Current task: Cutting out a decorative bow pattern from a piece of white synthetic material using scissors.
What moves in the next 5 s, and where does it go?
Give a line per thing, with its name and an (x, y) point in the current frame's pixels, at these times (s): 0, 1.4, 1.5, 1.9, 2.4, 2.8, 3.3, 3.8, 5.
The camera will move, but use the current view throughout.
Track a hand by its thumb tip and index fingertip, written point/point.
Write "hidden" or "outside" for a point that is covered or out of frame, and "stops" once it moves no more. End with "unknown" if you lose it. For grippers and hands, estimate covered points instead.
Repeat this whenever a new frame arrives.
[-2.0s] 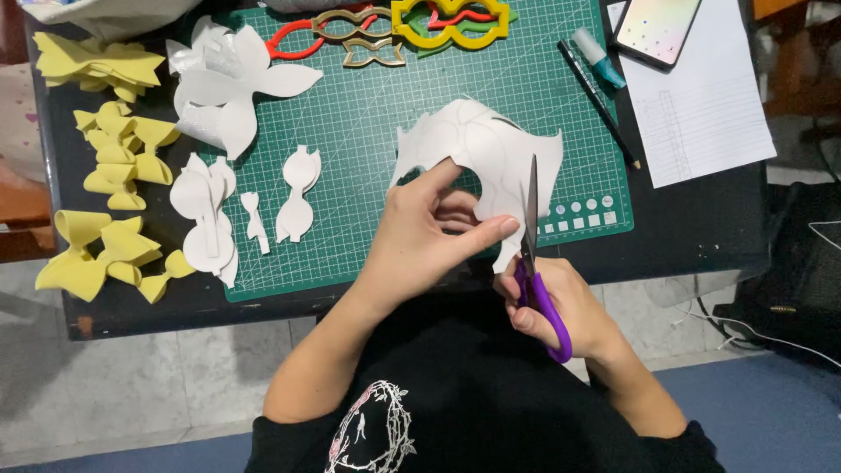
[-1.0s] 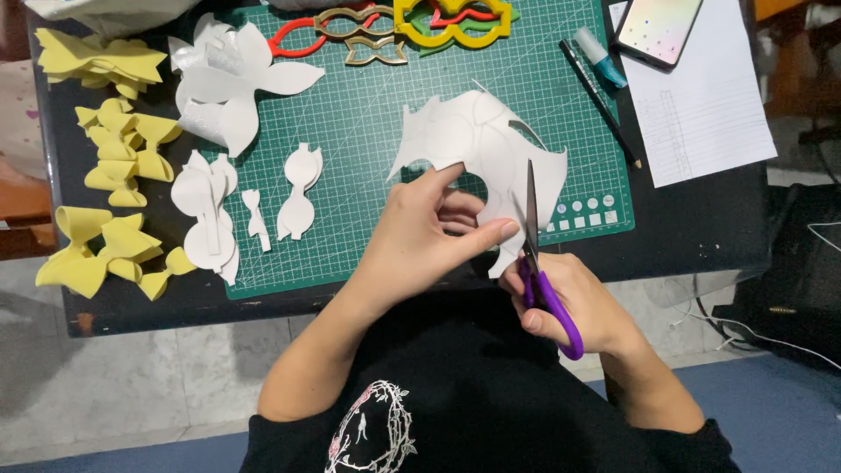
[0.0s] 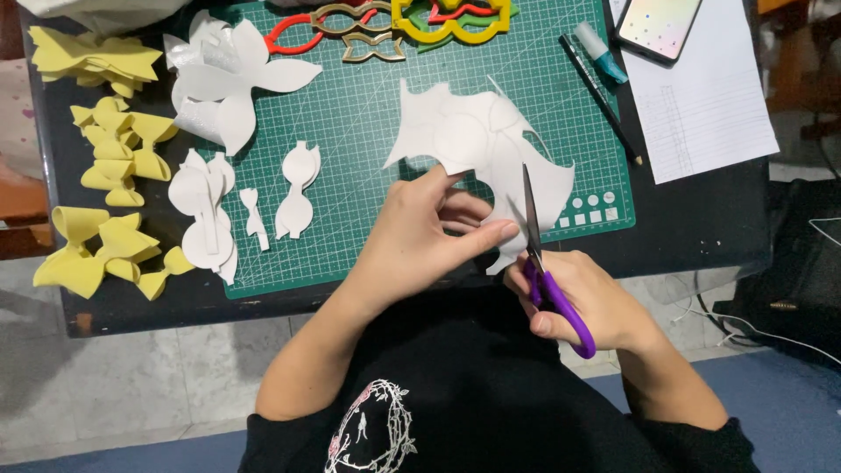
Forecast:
white sheet with traced bow pattern: (488, 152) (501, 162) (504, 165) (504, 164) (499, 159) (484, 158) (486, 158) (481, 160) (487, 166)
left hand: (510, 232)/(481, 196) (501, 245)/(490, 208) (503, 246)/(492, 209) (502, 247)/(494, 211) (500, 231)/(480, 209) (499, 232)/(473, 210) (493, 240)/(474, 217) (497, 240)/(474, 219) (505, 216)/(481, 228)
right hand: (521, 332)/(531, 303) (524, 324)/(548, 298) (526, 325)/(553, 301) (528, 330)/(560, 306) (528, 325)/(553, 308) (501, 325)/(513, 314) (509, 336)/(519, 317) (496, 323)/(510, 318) (494, 317)/(511, 302)

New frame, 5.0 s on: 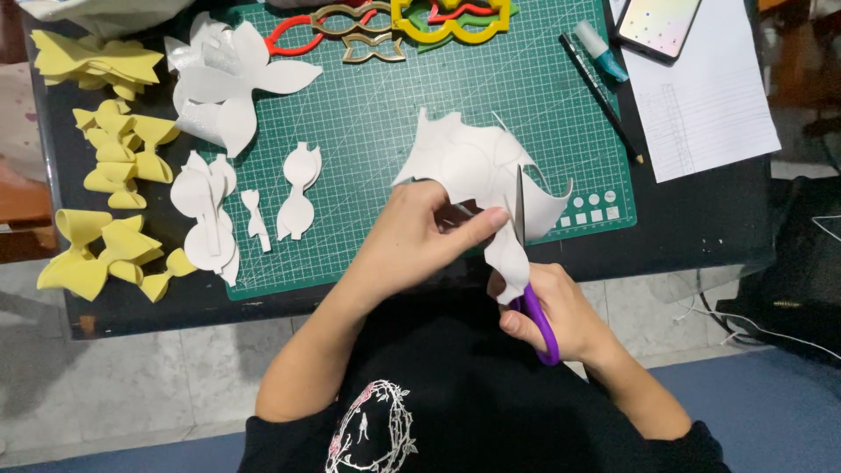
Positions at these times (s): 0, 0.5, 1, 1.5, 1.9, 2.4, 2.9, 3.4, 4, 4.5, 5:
left hand: (502, 218)/(479, 229) (505, 219)/(489, 258) (510, 222)/(500, 260) (520, 202)/(501, 237) (518, 211)/(497, 241) (514, 219)/(499, 228) (512, 231)/(502, 228) (500, 227)/(495, 222) (511, 228)/(504, 223) (502, 225)/(496, 225) (504, 232)/(492, 237)
right hand: (493, 318)/(510, 303) (509, 314)/(492, 299) (515, 313)/(495, 300) (500, 312)/(501, 306) (510, 308)/(508, 315) (506, 318)/(518, 319) (518, 315)/(515, 315) (508, 324)/(521, 321) (516, 319)/(520, 319) (515, 319)/(525, 308) (512, 325)/(521, 308)

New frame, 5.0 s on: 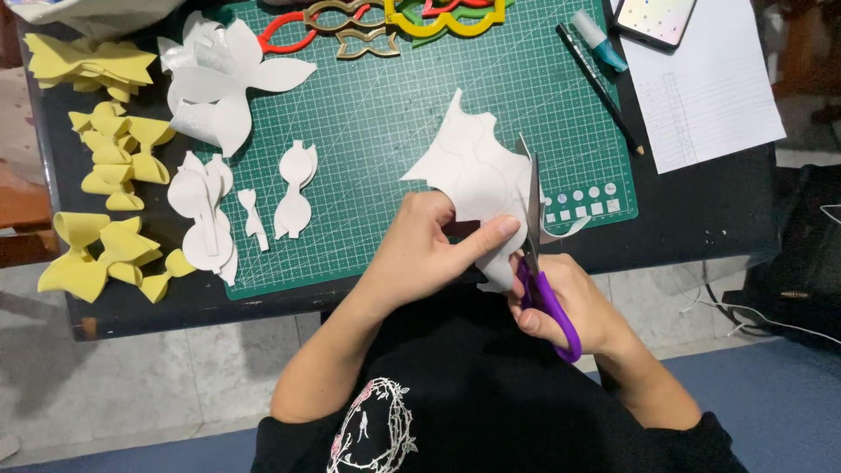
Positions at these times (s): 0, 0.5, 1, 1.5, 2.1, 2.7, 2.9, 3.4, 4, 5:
purple-handled scissors: (534, 259) (535, 260) (537, 260) (543, 263) (539, 258) (534, 257) (535, 256) (536, 250) (544, 248) (546, 236)
white sheet with traced bow pattern: (482, 179) (478, 172) (479, 169) (484, 170) (483, 177) (482, 183) (482, 182) (490, 165) (516, 160) (509, 197)
left hand: (503, 229)/(491, 234) (500, 221)/(489, 232) (495, 229)/(481, 240) (513, 228)/(432, 241) (528, 213)/(488, 253) (515, 227)/(510, 231) (518, 227)/(512, 233) (507, 220)/(461, 233) (502, 218)/(498, 73) (475, 167)/(486, 109)
right hand: (512, 323)/(523, 305) (512, 324)/(529, 306) (519, 330)/(535, 302) (517, 329)/(546, 304) (514, 326)/(525, 308) (503, 316)/(509, 311) (503, 312)/(510, 306) (502, 310)/(515, 291) (543, 313)/(543, 284) (536, 299)/(543, 285)

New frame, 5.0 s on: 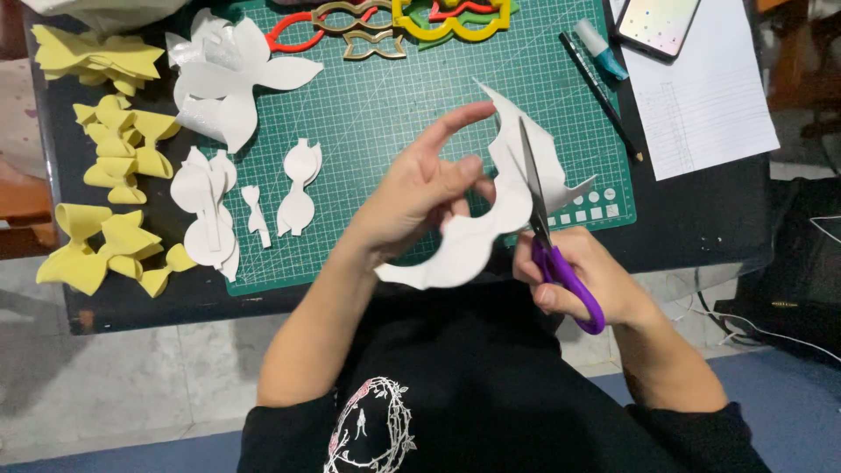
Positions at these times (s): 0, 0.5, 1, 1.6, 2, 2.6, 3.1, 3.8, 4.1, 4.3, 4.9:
purple-handled scissors: (545, 236) (516, 227) (533, 233) (535, 246) (530, 238) (535, 239) (525, 241) stops
white sheet with traced bow pattern: (510, 197) (508, 159) (508, 161) (485, 141) (505, 165) (505, 163) (499, 165) stops
left hand: (478, 167)/(489, 111) (503, 187)/(501, 179) (500, 186)/(494, 193) (483, 170)/(484, 163) (495, 193)/(488, 198) (500, 191)/(497, 198) (507, 197)/(507, 195) (503, 201)/(504, 206) (498, 199)/(501, 199) (507, 194)/(501, 202) (507, 199)/(509, 204)
right hand: (536, 297)/(542, 285) (475, 282)/(492, 265) (504, 309)/(520, 285) (528, 315)/(536, 288) (518, 306)/(532, 282) (519, 302)/(536, 284) (512, 309)/(507, 287) (512, 305)/(511, 295) (504, 303)/(509, 296) (509, 303)/(510, 294) (516, 307)/(517, 298)

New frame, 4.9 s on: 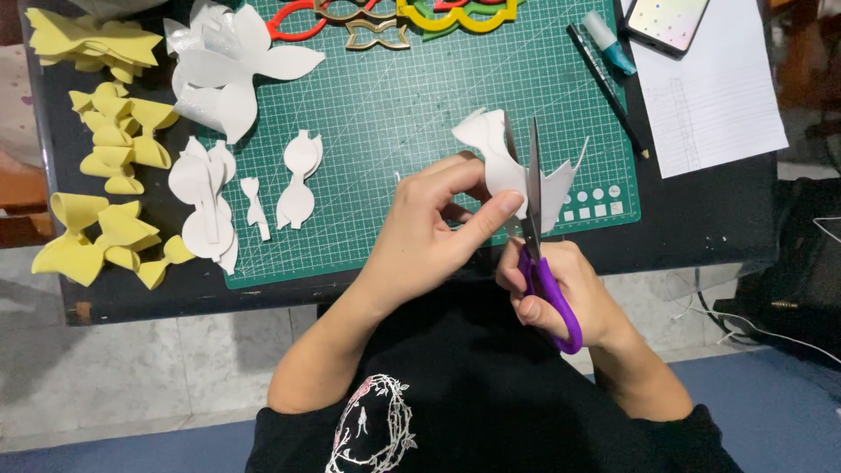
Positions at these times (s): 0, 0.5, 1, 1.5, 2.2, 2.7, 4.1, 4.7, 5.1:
white sheet with traced bow pattern: (505, 166) (503, 160) (499, 139) (500, 135) (516, 136) (521, 139) (538, 160) (540, 165) (537, 169)
left hand: (514, 195)/(515, 200) (509, 189)/(495, 151) (523, 203)/(499, 104) (520, 204)/(498, 93) (525, 207)/(507, 92) (522, 211)/(511, 96) (523, 213)/(531, 112) (523, 218)/(537, 111) (519, 221)/(540, 116)
right hand: (521, 306)/(521, 295) (517, 306)/(524, 298) (529, 308)/(522, 284) (531, 313)/(533, 294) (535, 314)/(528, 286) (536, 313)/(541, 293) (529, 314)/(548, 294) stops

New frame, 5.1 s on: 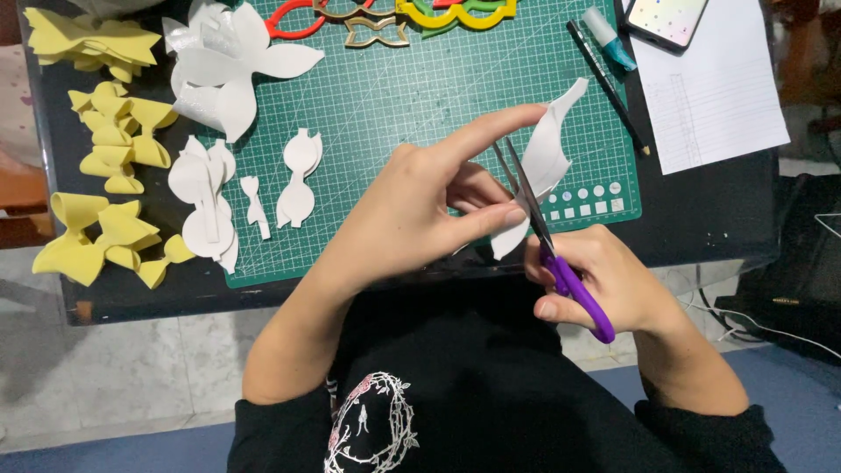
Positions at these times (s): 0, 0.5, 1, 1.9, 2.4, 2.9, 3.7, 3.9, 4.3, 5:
purple-handled scissors: (547, 244) (539, 240) (528, 244) (532, 243) (533, 240) (533, 240) (533, 238) (533, 239) (535, 238) (540, 237)
white sheet with traced bow pattern: (539, 167) (528, 166) (522, 173) (521, 177) (525, 177) (526, 184) stops
left hand: (520, 219)/(542, 112) (520, 208)/(522, 116) (515, 201)/(513, 198) (520, 204)/(512, 208) (522, 189)/(520, 189) (523, 195)/(521, 195) (521, 192)/(522, 192) (524, 188)/(524, 188) (525, 193)/(521, 196) (526, 193)/(519, 200)
right hand: (531, 310)/(552, 288) (518, 305)/(541, 287) (500, 299)/(514, 286) (502, 296)/(514, 285) (505, 298)/(511, 282) (509, 303)/(503, 282) (506, 295)/(510, 284) (509, 296)/(507, 282) (514, 294)/(512, 280) (516, 297)/(520, 283)

